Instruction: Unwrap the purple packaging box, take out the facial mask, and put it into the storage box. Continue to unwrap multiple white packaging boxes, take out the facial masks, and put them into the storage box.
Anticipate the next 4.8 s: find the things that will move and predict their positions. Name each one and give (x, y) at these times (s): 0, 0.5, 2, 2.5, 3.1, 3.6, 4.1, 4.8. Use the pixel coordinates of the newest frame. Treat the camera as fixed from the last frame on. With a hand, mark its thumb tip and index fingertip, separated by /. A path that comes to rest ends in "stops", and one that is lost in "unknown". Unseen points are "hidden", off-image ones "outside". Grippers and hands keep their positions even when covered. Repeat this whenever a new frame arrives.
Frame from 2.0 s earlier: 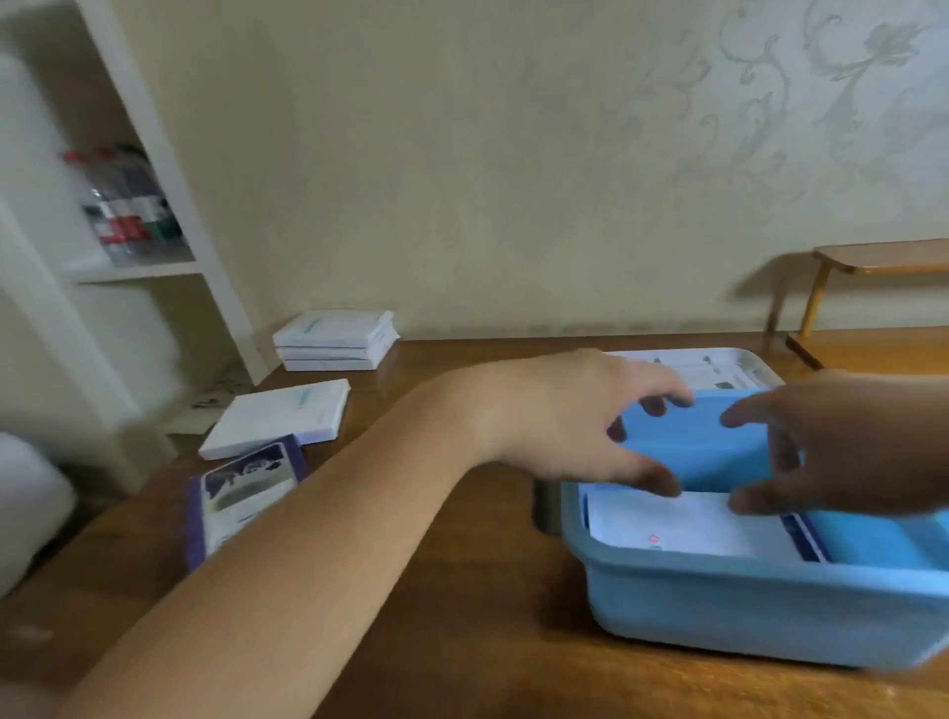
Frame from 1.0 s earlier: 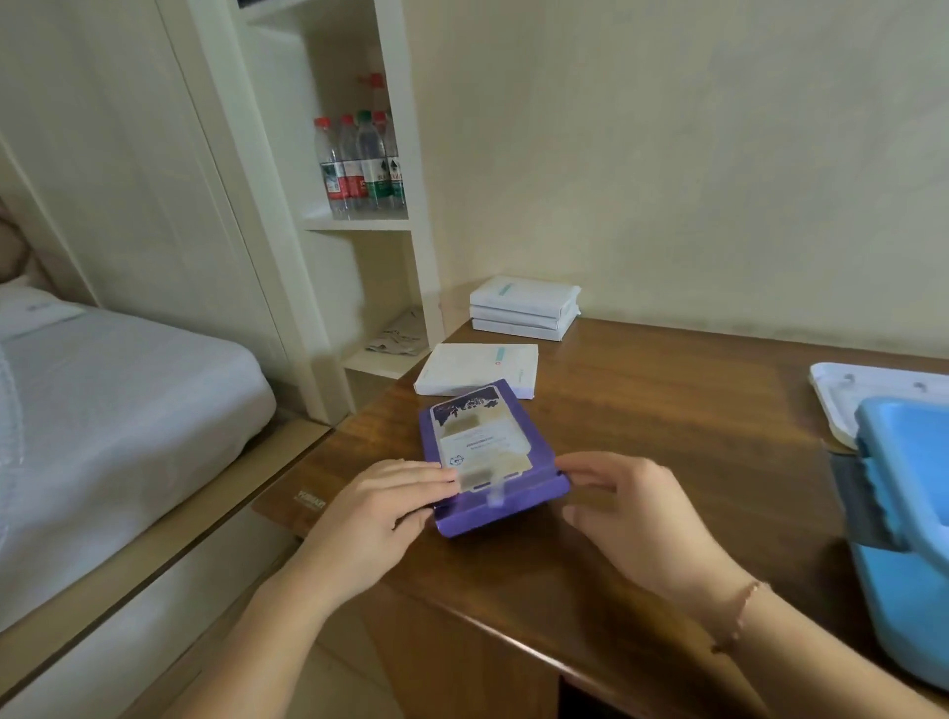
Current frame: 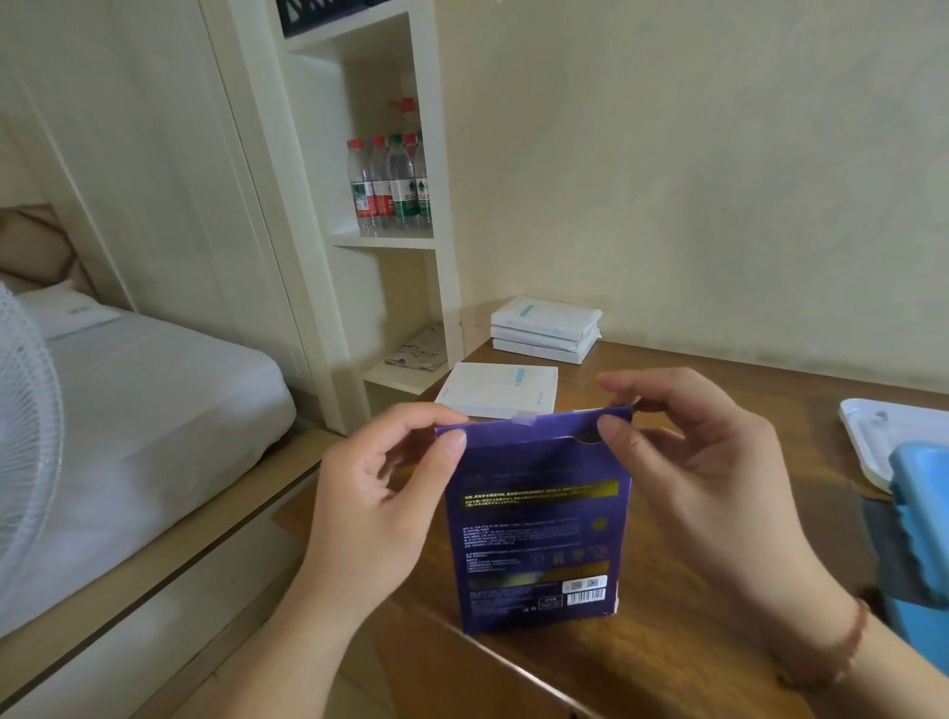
purple mask box: (537, 522) (542, 524) (530, 524) (533, 526) (538, 533) (538, 529) (675, 436) (670, 448)
white mask box: (500, 390) (500, 390) (500, 390) (500, 390) (500, 390) (500, 390) (500, 390) (519, 392)
left hand: (456, 434)/(465, 416) (458, 435)/(473, 420) (496, 439)/(508, 409) (528, 439)/(516, 424) (538, 498)/(517, 429) (532, 512)/(497, 428) (506, 423)/(496, 375) (509, 411)/(528, 381)
right hand: (619, 424)/(599, 386) (602, 432)/(593, 426) (537, 481)/(537, 493) (544, 477)/(538, 479) (511, 443)/(525, 419) (520, 487)/(533, 384) (671, 484)/(652, 430) (630, 476)/(629, 435)

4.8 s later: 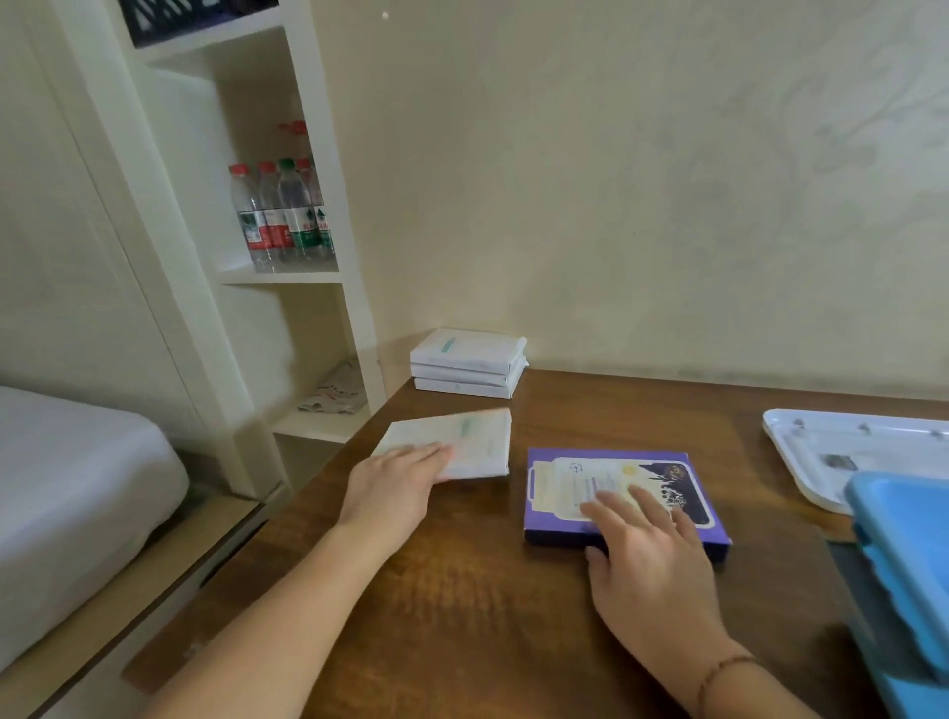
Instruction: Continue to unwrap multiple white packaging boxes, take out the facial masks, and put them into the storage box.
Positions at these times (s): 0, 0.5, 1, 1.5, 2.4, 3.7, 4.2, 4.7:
purple mask box: (620, 498) (690, 491) (621, 512) (611, 458) hidden (655, 490) stops
white mask box: (448, 443) (595, 487) (610, 463) (615, 420) stops
white mask box: (469, 350) (469, 350) (469, 350) (469, 350) (460, 347) (460, 562) (509, 612) (546, 713)
left hand: (438, 470)/(456, 432) (594, 546)/(606, 505) (561, 499)/(541, 443) (575, 446)/(543, 412) (427, 423)/(412, 419) (449, 551)/(426, 500) (559, 666)/(505, 609) (537, 613)/(517, 500)
right hand: (582, 538)/(574, 487) (622, 539)/(670, 472) (657, 509)/(680, 466) (647, 466)/(680, 425) (488, 373)/(480, 352) (515, 563)/(543, 452) (583, 571)/(595, 468) (576, 671)/(523, 550)

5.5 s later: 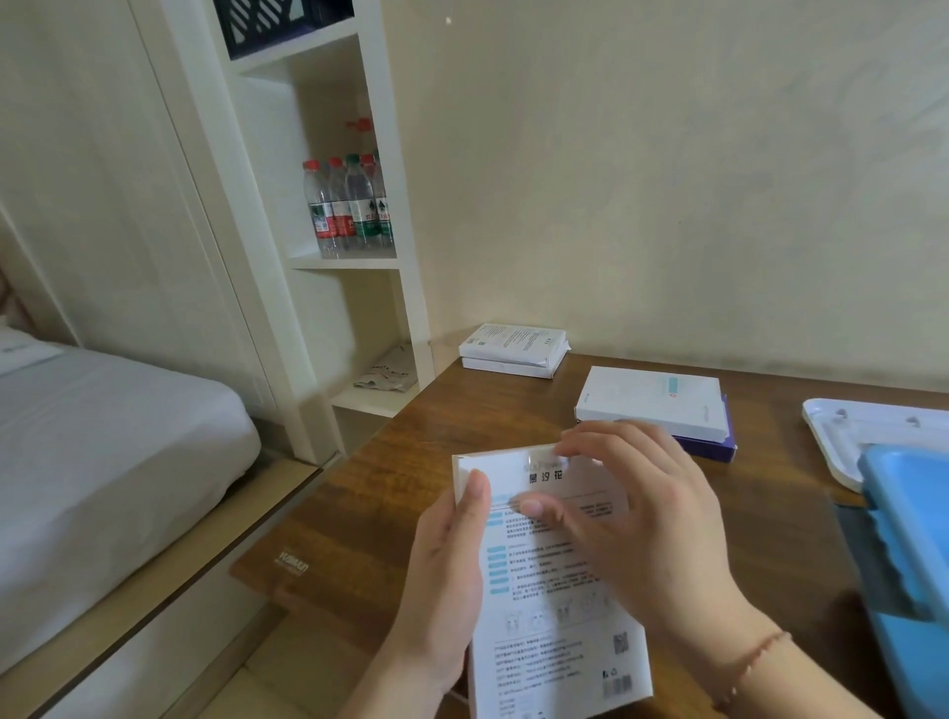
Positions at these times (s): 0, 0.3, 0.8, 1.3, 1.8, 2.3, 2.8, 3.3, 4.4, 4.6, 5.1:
white mask box: (552, 586) (556, 582) (558, 583) (562, 584) (565, 585) (563, 588) (559, 581) (557, 566) (579, 568) stops
left hand: (483, 465)/(534, 483) (483, 468)/(543, 486) (493, 469)/(546, 488) (498, 463)/(547, 487) (505, 457)/(546, 482) (498, 460)/(544, 489) (501, 455)/(556, 487) (555, 488)/(552, 476) (556, 522)/(573, 487) (558, 533)/(576, 483) (553, 522)/(563, 468)
right hand: (520, 493)/(554, 451) (549, 491)/(557, 467) (559, 495)/(562, 482) (556, 497)/(561, 482) (565, 496)/(563, 486) (572, 495)/(562, 471) (569, 496)/(573, 502) (616, 475)/(599, 469) (586, 379)/(602, 406) (578, 401)/(602, 417) (587, 510)/(577, 522)

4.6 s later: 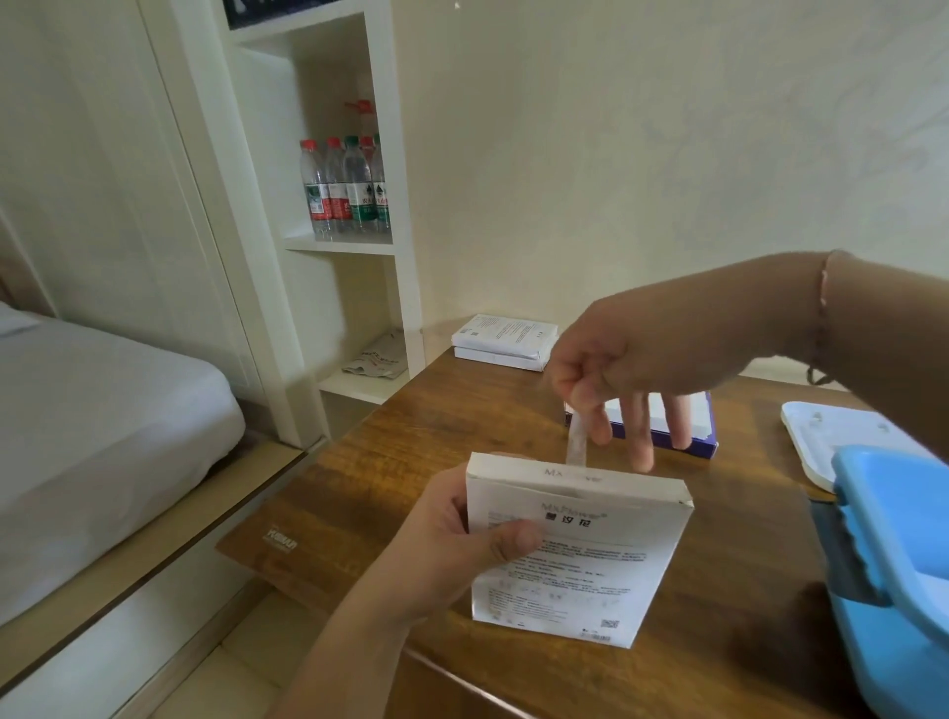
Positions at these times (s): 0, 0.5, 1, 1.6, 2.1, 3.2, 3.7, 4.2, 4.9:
white mask box: (571, 549) (570, 546) (567, 544) (565, 544) (564, 546) (533, 544) (491, 513) (488, 514) (481, 513)
left hand: (551, 514)/(568, 468) (546, 504)/(557, 453) (545, 500)/(554, 456) (544, 488)/(551, 457) (541, 490)/(546, 457) (451, 487)/(481, 467) (476, 545)/(490, 504) (566, 601)/(558, 532) (525, 565)/(522, 531)
right hand: (573, 390)/(597, 406) (576, 496)/(565, 507) (602, 372)/(612, 389) (632, 482)/(626, 477) (624, 452)/(623, 471) (587, 510)/(589, 517) (550, 516)/(540, 496) (558, 539)/(556, 566) (537, 546)/(533, 558)

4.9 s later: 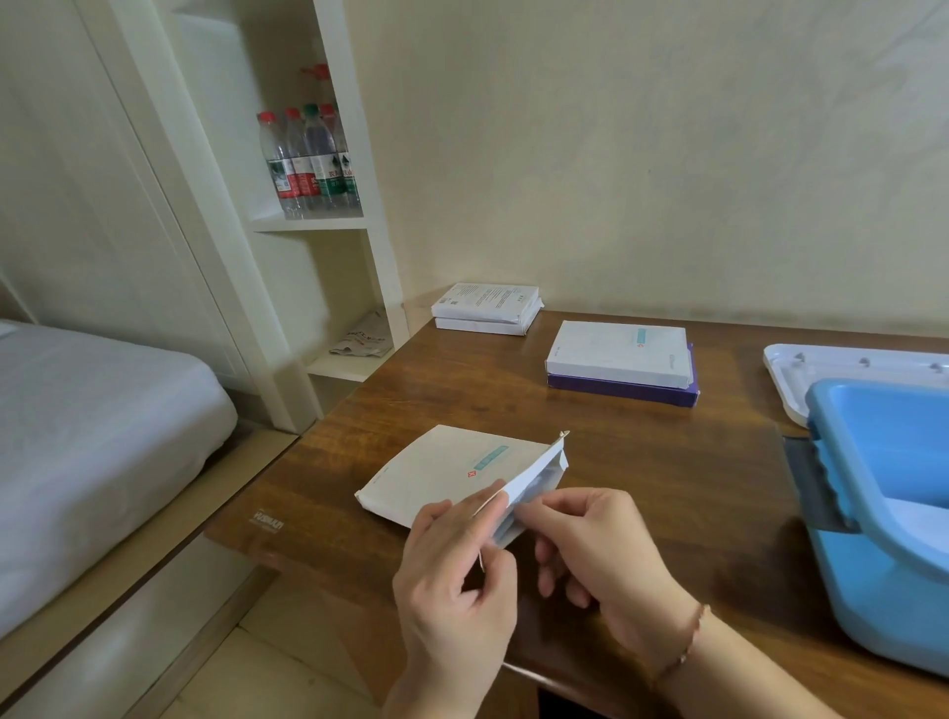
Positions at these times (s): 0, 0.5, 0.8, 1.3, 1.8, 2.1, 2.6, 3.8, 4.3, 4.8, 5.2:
white mask box: (460, 477) (464, 476) (469, 475) (436, 471) (428, 470) (428, 470) (428, 470) (428, 470) (428, 470) (428, 470) (444, 471)
white facial mask sachet: hidden (547, 491) (554, 502) (563, 520) (629, 535) (649, 456) (875, 404) outside outside (938, 533) (938, 533)
left hand: (501, 523)/(497, 491) (520, 531)/(525, 494) (523, 540)/(529, 503) (509, 535)/(498, 497) (607, 577)/(582, 535) (660, 433)/(673, 438) (824, 362)/(841, 325) outside (920, 540)/(919, 508) (661, 470)/(639, 421) (511, 548)/(499, 525)
right hand: (516, 505)/(513, 517) (535, 509)/(523, 526) (554, 528)/(549, 547) (609, 520)/(596, 546) (652, 512)/(643, 491) (745, 479)/(707, 485) outside outside outside/(945, 504) outside (572, 558)/(560, 565)

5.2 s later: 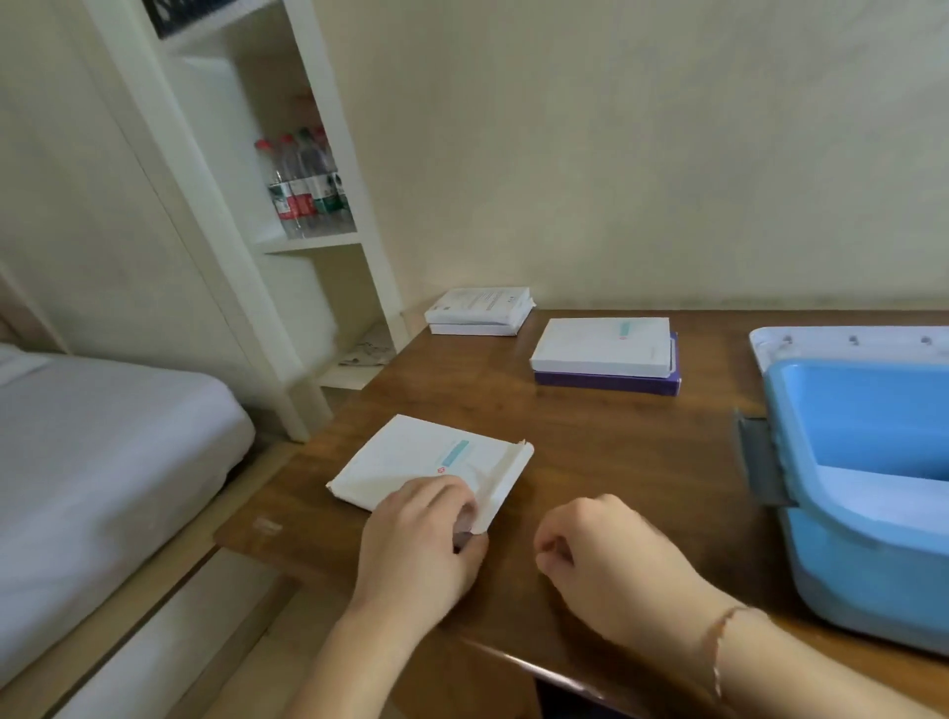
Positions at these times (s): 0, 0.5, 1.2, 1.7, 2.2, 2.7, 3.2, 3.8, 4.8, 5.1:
white mask box: (430, 470) (422, 472) (423, 474) (428, 475) (396, 469) stops
white facial mask sachet: hidden (484, 485) (505, 517) (542, 530) (552, 438) (803, 347) outside (934, 503) outside outside
left hand: (488, 539)/(475, 518) (450, 493)/(450, 492) (469, 521)/(462, 510) (487, 532)/(482, 507) (555, 434)/(527, 426) (687, 308)/(698, 255) (864, 374)/(881, 364) (821, 405)/(846, 415) (880, 519)/outside (890, 529)/outside
right hand: (540, 545)/(532, 552) (464, 494)/(471, 519) (525, 517)/(521, 536) (579, 516)/(547, 519) (645, 482)/(652, 468) (909, 354)/(940, 258) outside outside outside outside

